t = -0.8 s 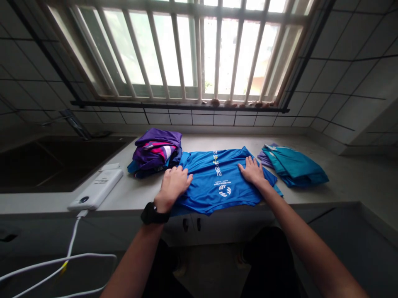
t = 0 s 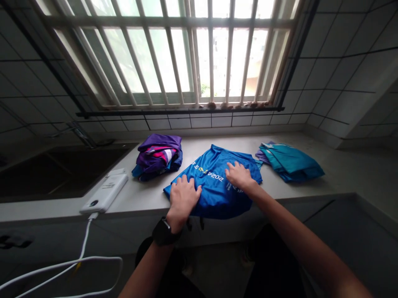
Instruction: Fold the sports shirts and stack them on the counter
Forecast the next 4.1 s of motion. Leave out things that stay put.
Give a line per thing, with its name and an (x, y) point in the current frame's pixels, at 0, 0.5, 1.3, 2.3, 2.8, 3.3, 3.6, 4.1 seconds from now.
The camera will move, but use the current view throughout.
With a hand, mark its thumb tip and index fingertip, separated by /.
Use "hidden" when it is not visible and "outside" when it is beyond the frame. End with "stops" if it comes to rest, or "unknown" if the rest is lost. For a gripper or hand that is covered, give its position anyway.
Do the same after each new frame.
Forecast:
blue marathon T-shirt: (216, 180) (217, 180) (219, 191) (213, 174) (208, 183) (208, 192) (209, 176) (209, 179)
left hand: (200, 187)/(193, 182) (208, 200)/(201, 188) (185, 222)/(198, 216) (203, 183)/(199, 175) (201, 214)/(202, 194) (183, 208)/(194, 205) (187, 168)/(189, 157) (209, 193)/(203, 180)
right hand: (226, 169)/(227, 163) (227, 169)/(223, 162) (261, 213)/(242, 208) (231, 173)/(229, 166) (228, 214)/(217, 198) (238, 209)/(225, 206) (233, 171)/(233, 157) (224, 184)/(226, 174)

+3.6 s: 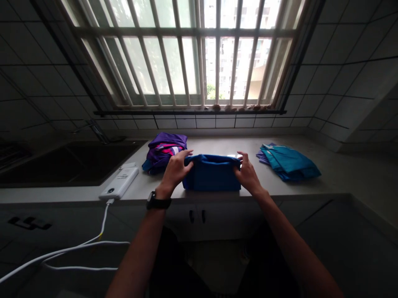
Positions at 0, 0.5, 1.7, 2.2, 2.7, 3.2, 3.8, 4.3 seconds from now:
blue marathon T-shirt: (212, 172) (212, 176) (166, 121) (165, 147) (165, 151) stops
teal T-shirt with green logo: (290, 161) (290, 161) (290, 161) (290, 161) (290, 161) (290, 161) (289, 161) (254, 159)
left hand: (193, 164)/(195, 154) (211, 188)/(206, 177) (157, 125)/(154, 120) (182, 154)/(178, 147) (184, 162)/(181, 149) (196, 170)/(199, 168) (190, 170)/(194, 170) (190, 171)/(195, 170)
right hand: (235, 168)/(234, 156) (226, 181)/(228, 172) (226, 177)/(225, 175) (226, 177)/(224, 175) (226, 177)/(224, 175) (226, 177)/(224, 175) (279, 162)/(282, 163) (259, 133)/(260, 137)

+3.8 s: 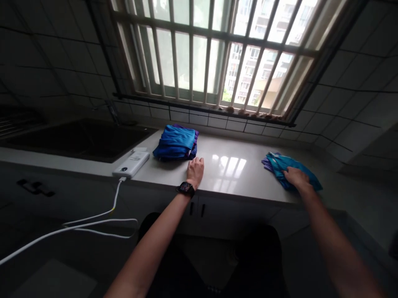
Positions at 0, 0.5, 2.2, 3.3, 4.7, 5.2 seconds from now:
teal T-shirt with green logo: (292, 171) (261, 163) (238, 176) (223, 174) (260, 182) (258, 189)
left hand: (199, 163)/(201, 163) (199, 163)/(202, 164) (208, 166)/(210, 167) (195, 156)/(196, 154) (232, 166)/(228, 157) (227, 150)/(217, 149)
right hand: (283, 170)/(285, 172) (271, 139)/(271, 144) (242, 162)/(240, 169) (244, 157)/(244, 155) (290, 121)/(278, 141) (279, 130)/(278, 148)

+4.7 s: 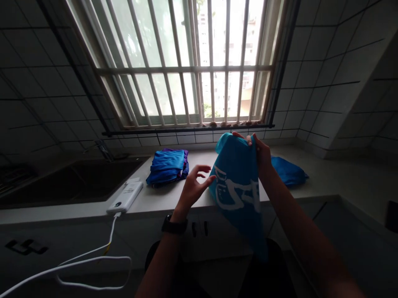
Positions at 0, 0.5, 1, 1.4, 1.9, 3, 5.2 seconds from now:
teal T-shirt with green logo: (238, 189) (236, 194) (209, 216) (204, 210) (229, 204) (239, 199) (200, 222)
left hand: (217, 179)/(214, 170) (207, 165)/(201, 165) (209, 152)/(207, 158) (200, 143)/(200, 149) (220, 190)/(213, 186) (214, 201)/(208, 201) (193, 176)/(187, 174)
right hand: (253, 130)/(251, 147) (248, 138)/(253, 153) (214, 188)/(208, 176) (198, 199)/(193, 191) (231, 152)/(222, 161) (265, 140)/(252, 149) (224, 219)/(228, 218)

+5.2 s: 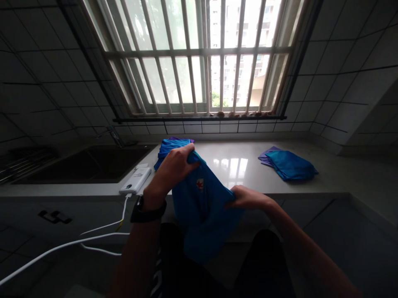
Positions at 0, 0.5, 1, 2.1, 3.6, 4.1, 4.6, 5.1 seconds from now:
teal T-shirt with green logo: (204, 207) (227, 199) (223, 198) (222, 193) (226, 193) (221, 183) (224, 186) (226, 185)
left hand: (198, 163)/(193, 160) (191, 166)/(191, 160) (198, 175)/(189, 175) (197, 157)/(189, 155) (206, 155)/(199, 157) (196, 128)/(198, 130) (206, 174)/(204, 169) (214, 174)/(212, 168)
right hand: (227, 206)/(231, 206) (258, 156)/(250, 157) (254, 155)/(253, 161) (257, 154)/(255, 151) (253, 158)/(257, 158) (252, 143)/(252, 144) (238, 173)/(238, 167) (237, 166)/(236, 162)

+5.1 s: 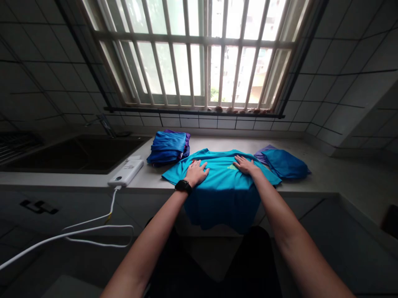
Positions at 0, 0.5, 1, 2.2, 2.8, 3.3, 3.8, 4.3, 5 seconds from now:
right hand: (232, 164)/(231, 159) (236, 167)/(237, 161) (248, 161)/(247, 157) (262, 167)/(264, 166) (279, 158)/(281, 156) (266, 160)/(268, 156) (249, 163)/(247, 161) (237, 172)/(240, 172) (233, 167)/(232, 161)

